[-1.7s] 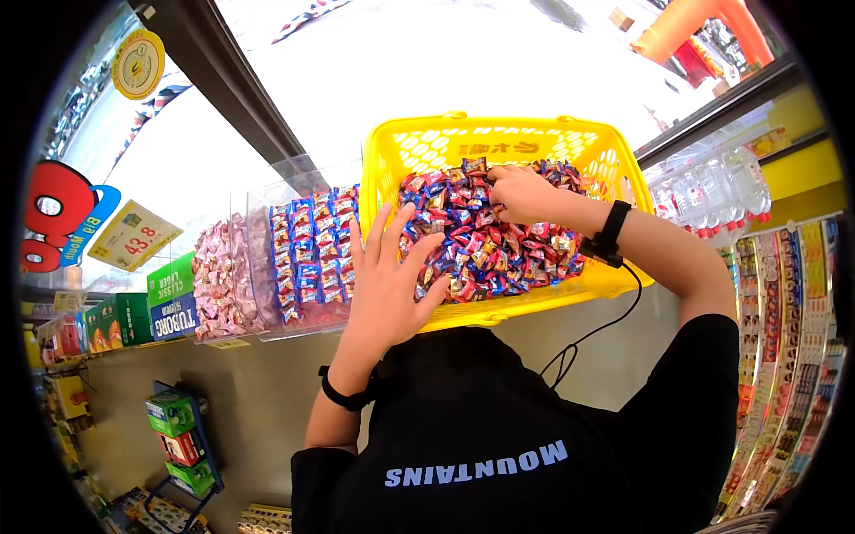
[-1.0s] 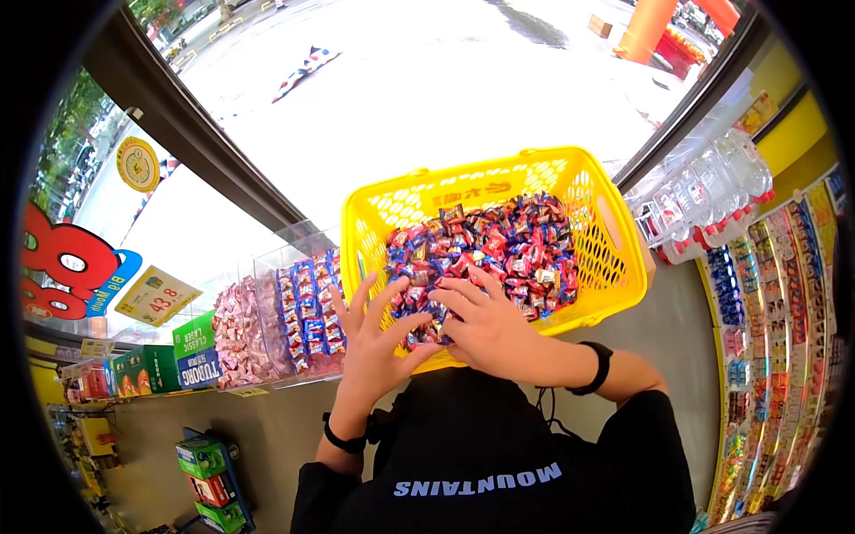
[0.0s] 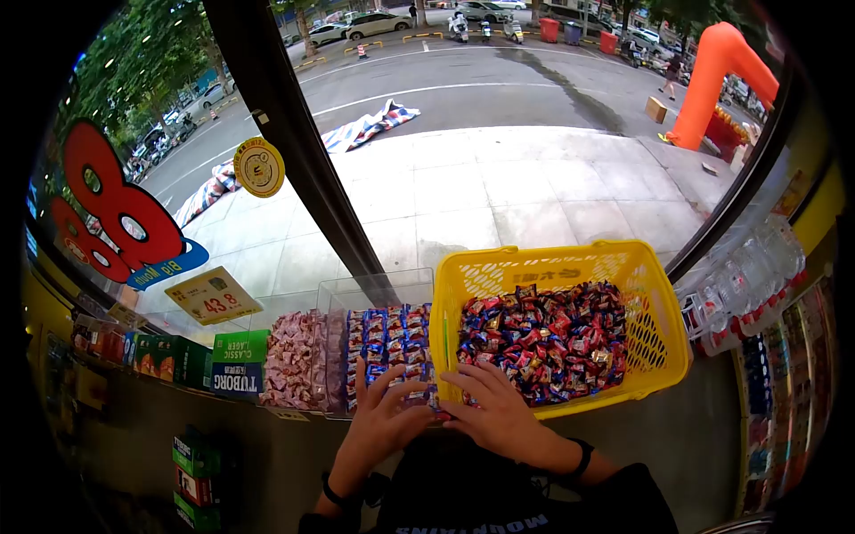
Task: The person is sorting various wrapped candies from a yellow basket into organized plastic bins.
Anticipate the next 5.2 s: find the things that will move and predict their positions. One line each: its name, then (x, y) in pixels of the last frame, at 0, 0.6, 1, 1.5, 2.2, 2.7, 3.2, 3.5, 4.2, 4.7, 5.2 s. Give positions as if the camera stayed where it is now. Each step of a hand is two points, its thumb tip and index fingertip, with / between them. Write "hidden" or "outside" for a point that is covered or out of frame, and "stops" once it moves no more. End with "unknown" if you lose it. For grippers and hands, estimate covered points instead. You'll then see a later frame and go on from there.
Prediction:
blue and red wrapped candy: (440, 417) (368, 409) (366, 408) (369, 400) (381, 394) (387, 398) (394, 395) stops
left hand: (428, 420)/(423, 414) (348, 416)/(343, 408) (349, 417)/(344, 404) (341, 409)/(339, 398) (338, 400)/(335, 385) (331, 390)/(334, 373) (337, 393)/(335, 376) (354, 397)/(354, 377) (494, 384)/(501, 357) stops
right hand: (448, 424)/(445, 402) (359, 418)/(361, 409) (355, 415)/(359, 406) (359, 407)/(365, 404) (368, 402)/(361, 389) (374, 407)/(376, 398) (365, 417)/(356, 404) (406, 435)/(393, 420) (557, 428)/(550, 416) (556, 373)/(544, 362) (552, 373)/(534, 363)

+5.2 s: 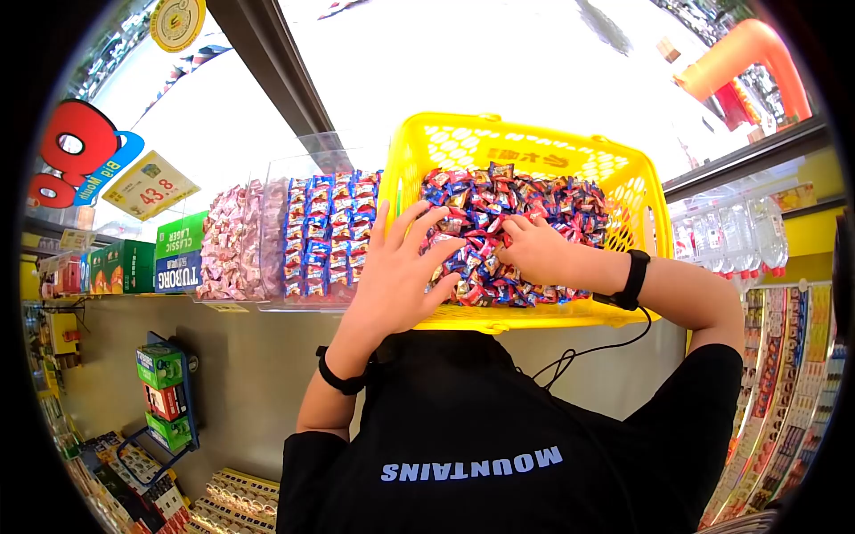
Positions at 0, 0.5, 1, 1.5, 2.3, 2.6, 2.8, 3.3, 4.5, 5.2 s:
blue and red wrapped candy: (504, 242) (507, 297) (482, 309) (368, 318) (327, 281) (343, 289) (345, 290) (341, 289) hidden hidden
left hand: (452, 274)/(459, 244) (467, 298)/(462, 267) (463, 319)/(465, 310) (355, 320)/(348, 306) (278, 266)/(272, 248) (284, 267)/(283, 243) (284, 269)/(281, 244) (282, 268)/(280, 245) (528, 260)/(563, 221) (545, 241)/(551, 224)
right hand: (520, 271)/(501, 256) (515, 305)/(515, 282) (493, 316)/(497, 297) (380, 326)/(377, 309) (321, 283)/(322, 273) (336, 285)/(339, 280) (340, 287)/(341, 281) (334, 290)/(338, 279) (594, 288)/(609, 264) (599, 286)/(609, 272)

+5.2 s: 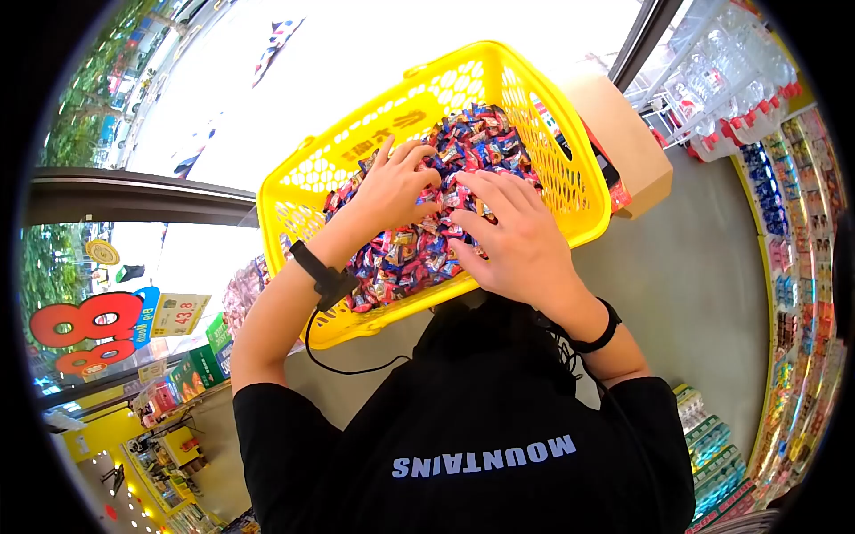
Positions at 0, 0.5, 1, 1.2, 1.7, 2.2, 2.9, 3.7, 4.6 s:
blue and red wrapped candy: hidden (427, 206) (429, 243) (411, 272) (355, 344) (297, 321) (323, 314) stops
left hand: (433, 205)/(433, 184) (414, 218)/(421, 201) (415, 250)/(414, 240) (392, 280)/(398, 264) (346, 358)/(333, 341) (291, 331)/(278, 328) (310, 315)/(301, 308) (281, 319)/(277, 309) (280, 320)/(275, 313)
right hand: (458, 242)/(463, 218) (457, 240)/(463, 220) (448, 250)/(452, 228) (434, 269)/(428, 257) (355, 338)/(343, 331) (328, 320)/(308, 310) (330, 307)/(313, 297) (337, 310)/(323, 298) (340, 236)/(336, 211)

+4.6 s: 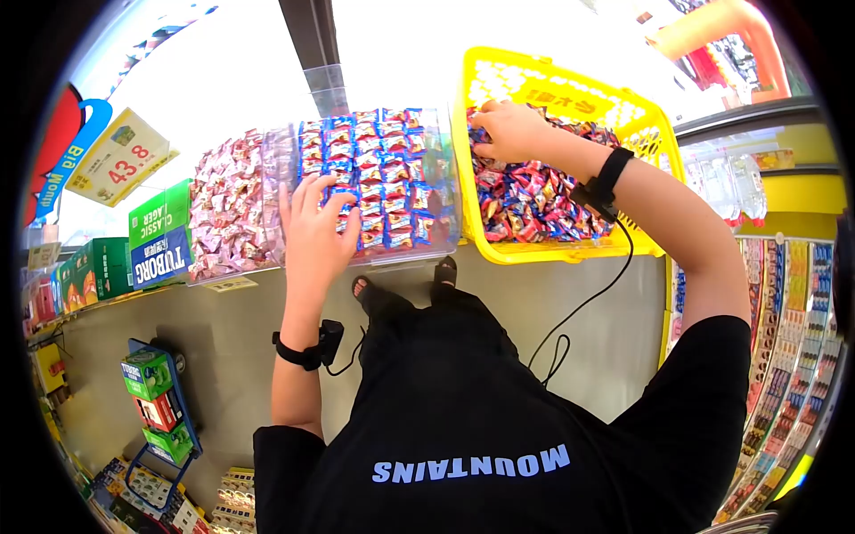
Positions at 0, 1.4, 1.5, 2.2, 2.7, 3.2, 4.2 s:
blue and red wrapped candy: (477, 136) (389, 263) (370, 266) (332, 243) (314, 248) (293, 252) hidden
left hand: (349, 211)/(348, 199) (386, 283)/(376, 256) (372, 280)/(361, 259) (288, 230)/(281, 202) (279, 220)/(265, 179) (294, 224)/(274, 180) (547, 245)/(571, 194)
right hand: (480, 153)/(477, 127) (407, 269)/(417, 271) (392, 271)/(398, 268) (351, 242)/(353, 238) (337, 256)/(333, 254) (359, 258)/(341, 230) (570, 259)/(592, 217)

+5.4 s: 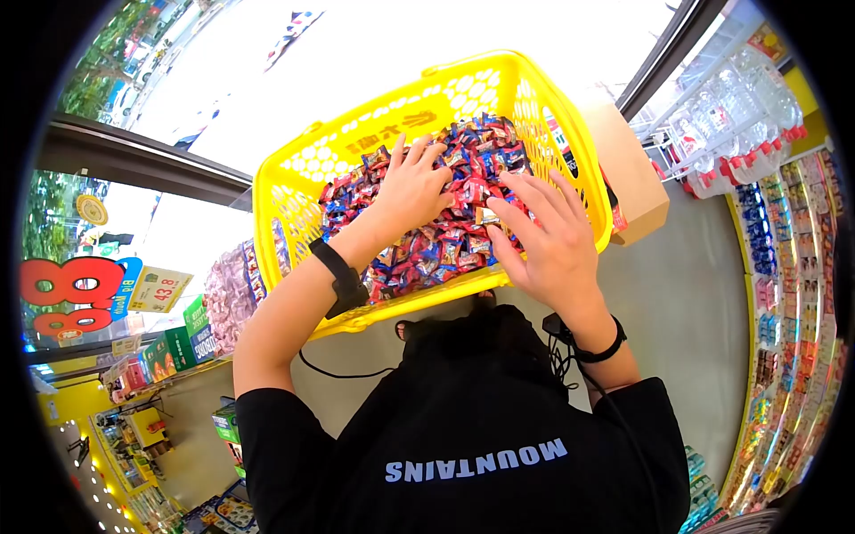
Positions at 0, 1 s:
blue and red wrapped candy: (452, 187) (400, 279)
left hand: (451, 198)/(445, 179) (376, 293)/(381, 281)
right hand: (495, 229)/(497, 204) (424, 285)/(420, 273)

